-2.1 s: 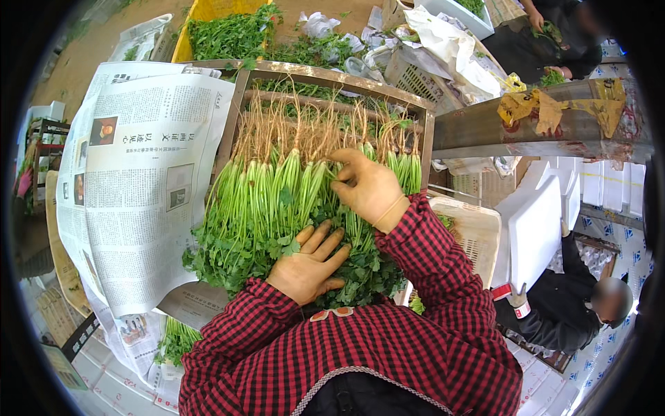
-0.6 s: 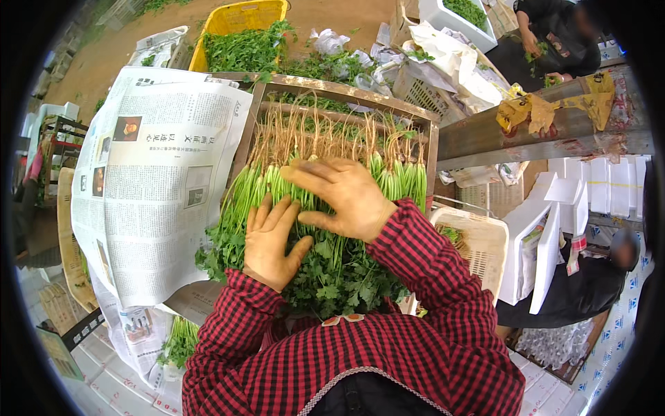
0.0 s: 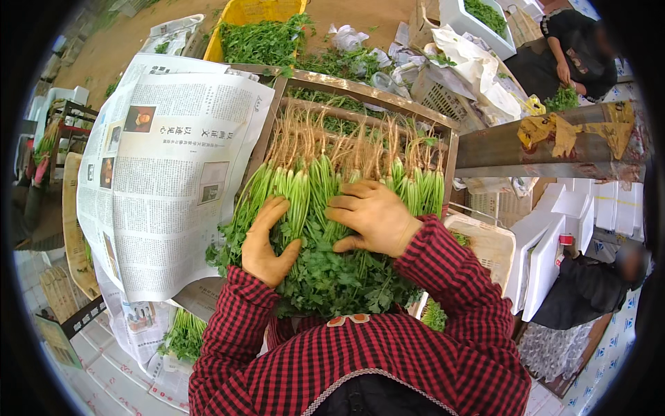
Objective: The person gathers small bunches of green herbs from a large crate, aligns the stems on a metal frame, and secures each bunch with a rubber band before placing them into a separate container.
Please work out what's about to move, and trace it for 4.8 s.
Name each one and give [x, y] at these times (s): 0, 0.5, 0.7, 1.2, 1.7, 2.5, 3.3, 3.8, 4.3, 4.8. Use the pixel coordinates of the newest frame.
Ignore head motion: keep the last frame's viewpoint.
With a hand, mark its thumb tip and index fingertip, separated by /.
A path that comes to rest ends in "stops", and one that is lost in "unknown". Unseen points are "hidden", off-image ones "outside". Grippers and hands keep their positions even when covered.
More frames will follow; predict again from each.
left hand: [292, 244]/[285, 203] [286, 242]/[300, 220] [295, 252]/[279, 220] [265, 260]/[257, 231] [314, 248]/[301, 203] [309, 250]/[293, 200] [314, 213]/[332, 197] [303, 235]/[281, 179] [255, 234]/[242, 197] [279, 236]/[239, 191]
right hand: [338, 249]/[336, 211] [327, 237]/[316, 190] [339, 239]/[331, 198] [321, 224]/[314, 191] [332, 202]/[331, 180] [338, 192]/[325, 167] [401, 293]/[362, 227] [346, 166]/[344, 137] [296, 194]/[290, 171] [302, 213]/[303, 189]

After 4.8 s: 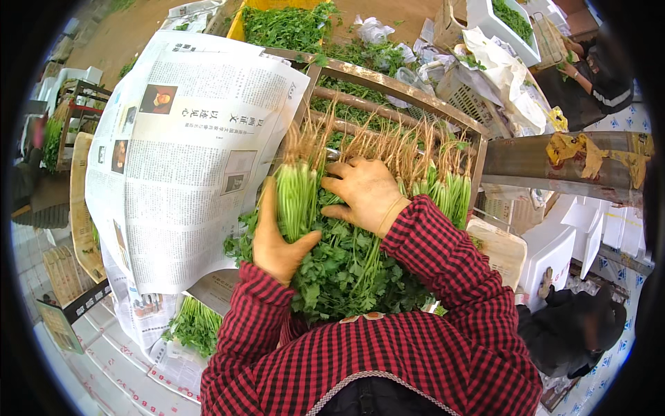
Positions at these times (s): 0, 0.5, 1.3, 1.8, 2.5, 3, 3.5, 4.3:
large bunch of cilantro with roots: [343, 224] [332, 217] [327, 223] [325, 226] [329, 224] [329, 225] [329, 223] [358, 217]
left hand: [306, 231]/[267, 181] [356, 235]/[339, 193] [308, 242]/[258, 216] [313, 242]/[261, 216] [313, 244]/[261, 217] [302, 246]/[265, 214] [273, 230]/[267, 218] [263, 230]/[249, 204]
right hand: [330, 208]/[333, 184] [393, 172]/[383, 158] [300, 162]/[293, 161] [290, 176]/[288, 171] [298, 201]/[305, 188] [297, 228]/[300, 205] [287, 224]/[301, 219] [479, 186]/[485, 176]

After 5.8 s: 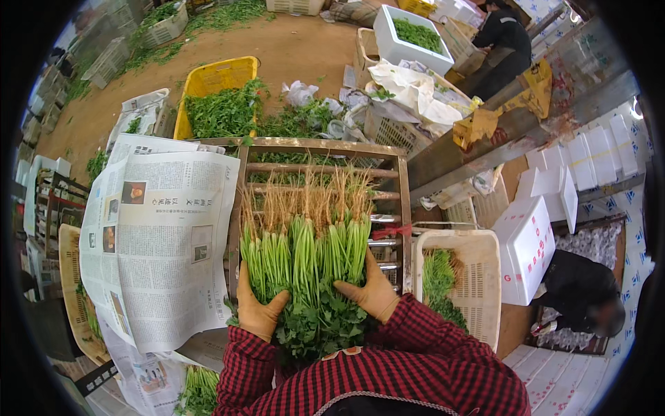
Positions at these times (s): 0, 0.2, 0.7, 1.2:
left hand: [285, 296]/[241, 264] [272, 295]/[240, 262] [369, 303]/[370, 270] [368, 300]/[369, 267]
right hand: [338, 286]/[366, 243] [379, 247]/[388, 227] [375, 122]/[383, 114] [377, 144]/[377, 141]

